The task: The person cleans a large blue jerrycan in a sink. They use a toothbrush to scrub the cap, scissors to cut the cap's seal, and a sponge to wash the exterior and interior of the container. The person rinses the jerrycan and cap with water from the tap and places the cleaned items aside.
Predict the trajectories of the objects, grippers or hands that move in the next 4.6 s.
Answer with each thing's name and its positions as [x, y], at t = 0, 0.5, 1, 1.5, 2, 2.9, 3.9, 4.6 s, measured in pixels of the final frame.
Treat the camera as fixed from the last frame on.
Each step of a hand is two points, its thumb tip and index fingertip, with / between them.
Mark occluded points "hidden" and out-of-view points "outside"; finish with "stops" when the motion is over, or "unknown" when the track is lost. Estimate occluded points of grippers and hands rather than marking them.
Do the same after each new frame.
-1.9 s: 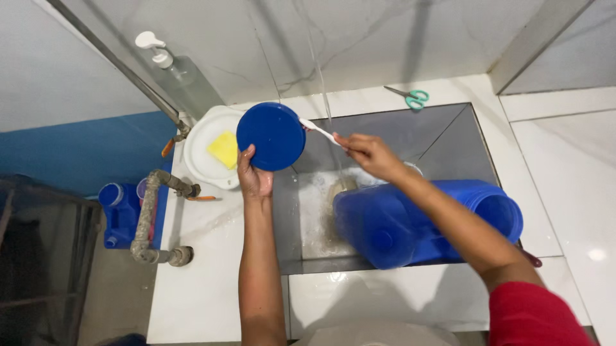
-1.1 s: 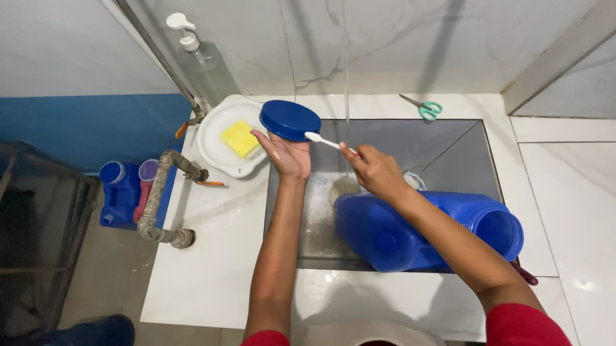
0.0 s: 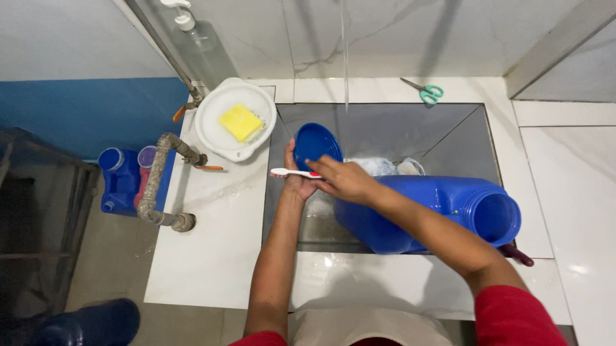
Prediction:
dark blue round lid: [318, 147] [311, 151] [310, 142] [302, 132] [302, 167] [327, 129] [357, 97] [337, 100]
red and white toothbrush: [299, 173] [338, 142] [334, 146] [337, 160] [350, 83] [381, 92] stops
left hand: [287, 139]/[317, 139] [295, 136]/[316, 133] [312, 135]/[303, 111] [284, 129]/[299, 120] [278, 165]/[288, 161] [307, 137]/[302, 127] [309, 108]/[317, 113] [309, 121]/[316, 120]
right hand: [320, 187]/[311, 163] [366, 145]/[345, 128] [349, 159]/[348, 148] [359, 165]/[364, 175] [357, 92]/[356, 83] [341, 91]/[341, 103] [357, 133]/[341, 122] [344, 114]/[339, 103]

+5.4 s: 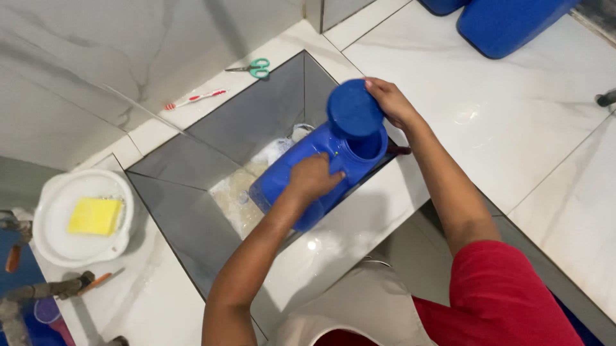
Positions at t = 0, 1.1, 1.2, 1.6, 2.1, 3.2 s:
dark blue round lid: [355, 110] [352, 155] [340, 148] [320, 6] hidden hidden
large deep blue jerrycan: [320, 173] [316, 182] [304, 176] [267, 111] outside hidden
left hand: [336, 174]/[322, 162] [312, 187]/[312, 180] [301, 185]/[299, 176] [249, 92]/[236, 67] outside outside
right hand: [368, 85]/[358, 86] [336, 143]/[357, 122] [347, 136]/[363, 115] [326, 167]/[323, 151] [333, 91]/[324, 80] outside

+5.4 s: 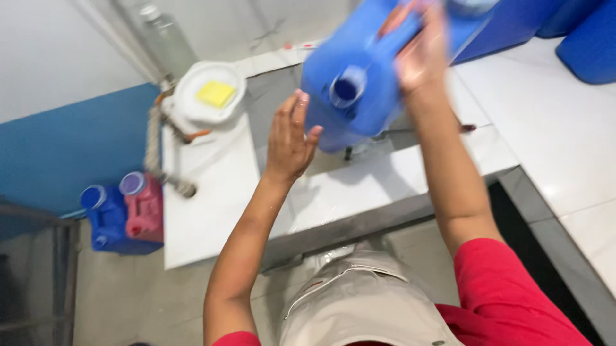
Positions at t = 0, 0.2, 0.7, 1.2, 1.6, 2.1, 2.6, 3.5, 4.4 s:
large lighter blue jerrycan: [375, 72] [389, 95] [398, 119] [396, 120] [396, 124] [399, 124] [390, 120] stops
green-handled scissors: [378, 16] [378, 16] [378, 16] [372, 30] [351, 46] [327, 87] [356, 78] [294, 62] [318, 79]
small navy spout cap: [346, 87] [354, 106] [357, 128] [362, 132] [364, 136] [358, 132] [329, 119] [276, 99] [289, 104]
teal-blue round lid: [472, 5] [442, 38] [451, 88] [441, 98] stops
small clear plastic seal: [353, 77] [357, 108] [355, 137] [360, 145] hidden hidden hidden [278, 101] [288, 106]
large printed plastic seal band: hidden [419, 50] [426, 100] [424, 108] stops
left hand: [321, 126]/[308, 97] [355, 120]/[354, 96] [362, 129]/[353, 119] [366, 136]/[356, 124] [370, 136]/[351, 142] [362, 130]/[354, 137] [336, 115]/[326, 117] [277, 98]/[272, 93] [293, 104]/[286, 102]
right hand: [415, 3]/[402, 18] [398, 59]/[394, 68] [399, 115]/[392, 126] [373, 46]/[373, 44] [351, 61]/[350, 59] [330, 96]/[329, 95] [362, 105]/[369, 99] [308, 103]/[305, 123] [326, 107]/[320, 129]

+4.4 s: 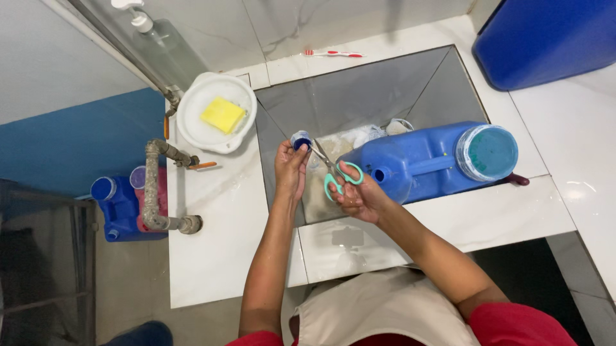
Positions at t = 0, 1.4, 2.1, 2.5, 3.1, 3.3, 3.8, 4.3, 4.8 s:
large lighter blue jerrycan: [424, 161] [424, 161] [424, 161] [424, 161] [424, 161] [424, 161] [424, 161] [358, 176] [341, 184]
green-handled scissors: [334, 169] [306, 141] [320, 117] [333, 85] [316, 179] [324, 186] [477, 120] [419, 144] [382, 159]
small navy spout cap: [301, 143] [300, 152] [305, 156] [299, 151] [294, 160] [296, 162] [246, 173] [235, 185] [235, 185]
teal-blue round lid: [490, 153] [490, 153] [490, 153] [490, 153] [490, 153] [490, 153] [490, 153] [395, 168] [365, 176]
small clear plastic seal: [300, 136] [298, 146] [313, 139] [318, 124] [315, 188] [313, 211] [313, 211] hidden hidden
large printed plastic seal band: [463, 155] [463, 155] [463, 155] [463, 155] [463, 155] [463, 155] [463, 155] [372, 169] [359, 174]
left hand: [305, 144]/[298, 139] [309, 152]/[299, 145] [314, 157]/[307, 152] [288, 141]/[292, 138] [282, 144]/[295, 149] [282, 146]/[294, 152] [253, 170]/[247, 166] [344, 158]/[344, 146] [347, 161]/[351, 147]
right hand: [343, 159]/[335, 187] [313, 149]/[316, 136] [319, 124]/[323, 118] [331, 96]/[337, 92] [320, 188]/[329, 195] [324, 198]/[322, 201] [464, 128]/[474, 122] [411, 152]/[419, 142] [365, 159]/[375, 147]

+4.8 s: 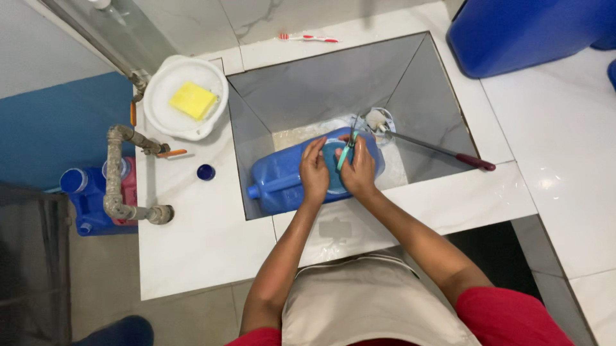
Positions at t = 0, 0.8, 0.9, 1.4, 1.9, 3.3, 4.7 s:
green-handled scissors: [348, 146] [274, 131] [280, 118] [364, 154] [340, 126] [311, 108] [294, 135]
teal-blue round lid: [336, 164] [332, 168] [332, 166] [332, 168] [333, 173] [304, 152] [296, 158]
large printed plastic seal band: [330, 164] [309, 174] [353, 171] [326, 144] [317, 151] [277, 159] [283, 134]
left hand: [320, 150]/[324, 137] [333, 193]/[306, 178] [334, 181]/[312, 158] [324, 158]/[306, 147] [319, 165]/[297, 146] [289, 185]/[271, 169] [296, 139]/[294, 127]
right hand: [336, 148]/[345, 135] [281, 138]/[281, 144] [280, 115]/[276, 122] [354, 157]/[353, 143] [330, 135]/[327, 131] [306, 119]/[305, 110] [308, 137]/[304, 122]

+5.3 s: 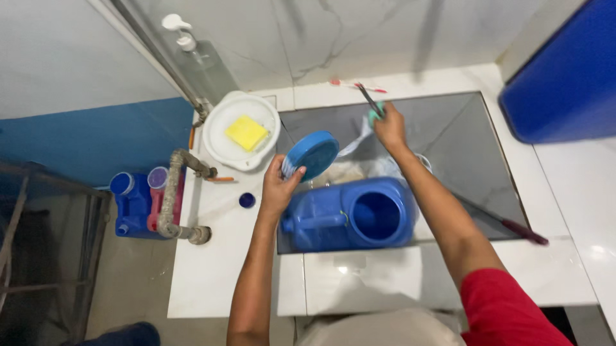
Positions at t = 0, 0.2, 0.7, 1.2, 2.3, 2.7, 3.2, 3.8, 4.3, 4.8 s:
large lighter blue jerrycan: [348, 215] [348, 215] [348, 215] [348, 215] [348, 215] [348, 215] [348, 215] [353, 217] [384, 184] [366, 172]
green-handled scissors: [372, 105] [385, 128] [314, 91] [323, 92] stops
teal-blue round lid: [311, 157] [281, 135] [286, 171] [301, 165] [326, 151] [315, 149] [289, 165] [241, 206] stops
yellow sponge: [247, 133] [247, 133] [247, 133] [243, 123] [337, 119] [321, 132] [307, 170] [266, 132] [333, 126] [401, 121]
large printed plastic seal band: [356, 140] [353, 154] hidden hidden hidden hidden hidden hidden hidden hidden
left hand: [306, 168]/[299, 160] [278, 156]/[267, 149] [279, 174]/[272, 164] [293, 169]/[288, 154] [296, 135]/[317, 135] [294, 133]/[320, 131] [292, 163]/[282, 140] [322, 224]/[314, 202] [386, 181]/[375, 171] [364, 158]/[350, 160]
right hand: [375, 119]/[381, 114] [386, 134]/[392, 128] [323, 95]/[319, 88] [252, 135]/[238, 114] [325, 123]/[324, 117] [317, 143]/[322, 134] [313, 169]/[309, 166] [285, 141]/[275, 124] [400, 143]/[403, 137] [394, 123]/[406, 116]

